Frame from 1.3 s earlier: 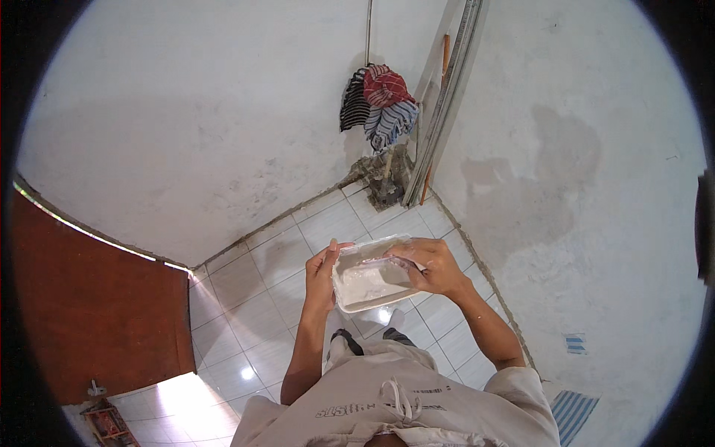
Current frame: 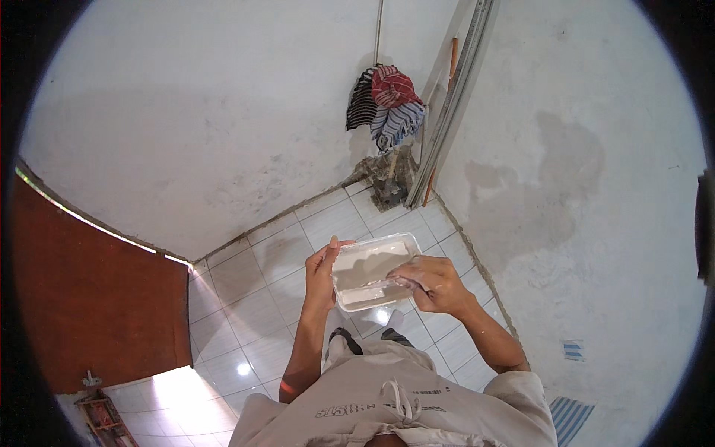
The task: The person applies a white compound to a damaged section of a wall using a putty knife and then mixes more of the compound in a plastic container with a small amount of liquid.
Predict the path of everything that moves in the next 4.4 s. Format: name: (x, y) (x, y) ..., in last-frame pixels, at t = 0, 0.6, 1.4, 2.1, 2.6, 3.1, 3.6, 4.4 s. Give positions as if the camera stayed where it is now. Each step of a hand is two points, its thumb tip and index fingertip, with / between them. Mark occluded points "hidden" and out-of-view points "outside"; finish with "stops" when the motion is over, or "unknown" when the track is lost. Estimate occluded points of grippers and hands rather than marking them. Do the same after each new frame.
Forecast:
putty knife: (385, 284) (373, 273) (372, 256) (374, 268) (384, 273) (371, 253) (366, 265) (382, 284)
right hand: (404, 287)/(388, 278) (395, 280)/(379, 267) (398, 265)/(383, 251) (398, 274)/(381, 259) (399, 276)/(383, 267) (396, 260)/(380, 247) (394, 272)/(380, 259) (403, 286)/(387, 273)

